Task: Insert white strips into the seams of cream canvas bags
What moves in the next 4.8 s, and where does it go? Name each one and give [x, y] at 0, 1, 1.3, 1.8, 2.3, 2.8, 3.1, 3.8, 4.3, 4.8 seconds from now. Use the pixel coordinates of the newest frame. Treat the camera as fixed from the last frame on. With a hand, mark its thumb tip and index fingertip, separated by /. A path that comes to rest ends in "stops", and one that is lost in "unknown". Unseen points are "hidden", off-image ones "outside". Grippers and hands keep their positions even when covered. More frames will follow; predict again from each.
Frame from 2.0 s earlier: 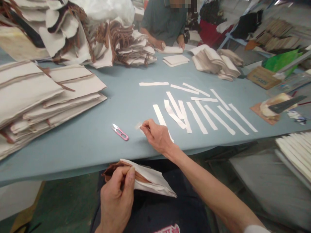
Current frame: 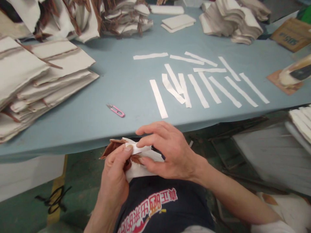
white strip: [146, 152] [139, 153] [141, 150] [136, 146] [144, 141] [150, 151] [149, 164] [151, 152] [145, 151] [144, 152]
right hand: [141, 152]/[137, 147] [143, 151]/[139, 154] [141, 151]/[141, 150] [135, 152]/[135, 150] [138, 145]/[142, 147] [147, 146]/[153, 153] [133, 170]/[146, 172] [144, 146]/[150, 150] [141, 147]/[147, 153] [139, 149]/[144, 153]

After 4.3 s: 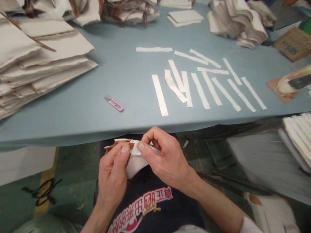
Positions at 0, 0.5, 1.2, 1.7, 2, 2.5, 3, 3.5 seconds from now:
cream canvas bag with brown lining: [134, 161] [133, 162] [134, 162] [135, 162] [134, 165] [139, 169] [134, 166] [133, 152]
white strip: [143, 149] [142, 150] [144, 149] [142, 161] [139, 163] [144, 165] [139, 164] [143, 156]
left hand: [128, 144]/[134, 150] [127, 146]/[131, 151] [134, 152]/[133, 154] [130, 155]/[130, 161] [129, 159]/[132, 164] [128, 155]/[131, 160] [136, 155]/[131, 165] [130, 143]/[131, 150]
right hand: [139, 144]/[145, 151] [137, 146]/[142, 151] [137, 147]/[143, 151] [136, 147]/[141, 152] [133, 150]/[139, 153] [132, 150]/[136, 154] [132, 163]/[135, 159] [137, 150]/[140, 148]

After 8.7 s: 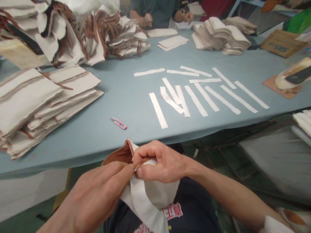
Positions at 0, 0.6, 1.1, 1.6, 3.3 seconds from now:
cream canvas bag with brown lining: [148, 184] [149, 183] [144, 182] [119, 171] [128, 187]
white strip: [147, 208] [150, 207] [150, 212] hidden [110, 221]
left hand: [121, 177]/[138, 174] [128, 179]/[130, 169] [137, 180]/[126, 198] [158, 196]/[139, 200] [91, 172]/[76, 200]
right hand: [136, 178]/[138, 175] [147, 173]/[147, 177] [144, 180]/[151, 185] unknown

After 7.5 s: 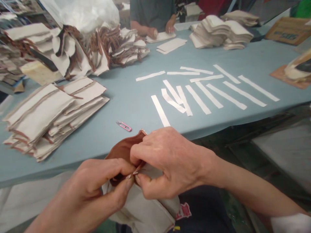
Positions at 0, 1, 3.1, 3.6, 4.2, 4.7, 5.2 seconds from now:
cream canvas bag with brown lining: [145, 194] [151, 186] [170, 201] [168, 196] [163, 189] [157, 193] [155, 200]
left hand: [131, 176]/[126, 192] [128, 163]/[135, 165] [115, 191]/[125, 164] [147, 165]/[138, 176] [139, 160]/[138, 173] [131, 166]/[136, 175] [124, 170]/[132, 173]
right hand: [135, 176]/[140, 170] [139, 164]/[144, 165] [142, 211]/[153, 189] [147, 174]/[154, 168] [146, 165]/[151, 166] [136, 163]/[141, 165] [136, 171]/[140, 169]

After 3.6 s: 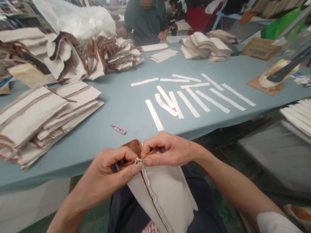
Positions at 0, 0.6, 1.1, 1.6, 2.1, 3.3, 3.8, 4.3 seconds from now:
cream canvas bag with brown lining: [160, 191] [155, 185] [150, 190] [149, 196] [147, 188] [146, 204] [150, 202] [146, 193]
left hand: [141, 163]/[132, 175] [133, 159]/[132, 172] [125, 165]/[130, 175] [118, 169]/[126, 172] [126, 161]/[126, 173] [118, 172]/[122, 178] unknown
right hand: [141, 170]/[147, 166] [139, 163]/[144, 164] [131, 163]/[135, 165] [131, 169]/[134, 169] [130, 165]/[137, 165] [129, 175]/[137, 174] [133, 178]/[139, 177] [140, 172]/[139, 172]

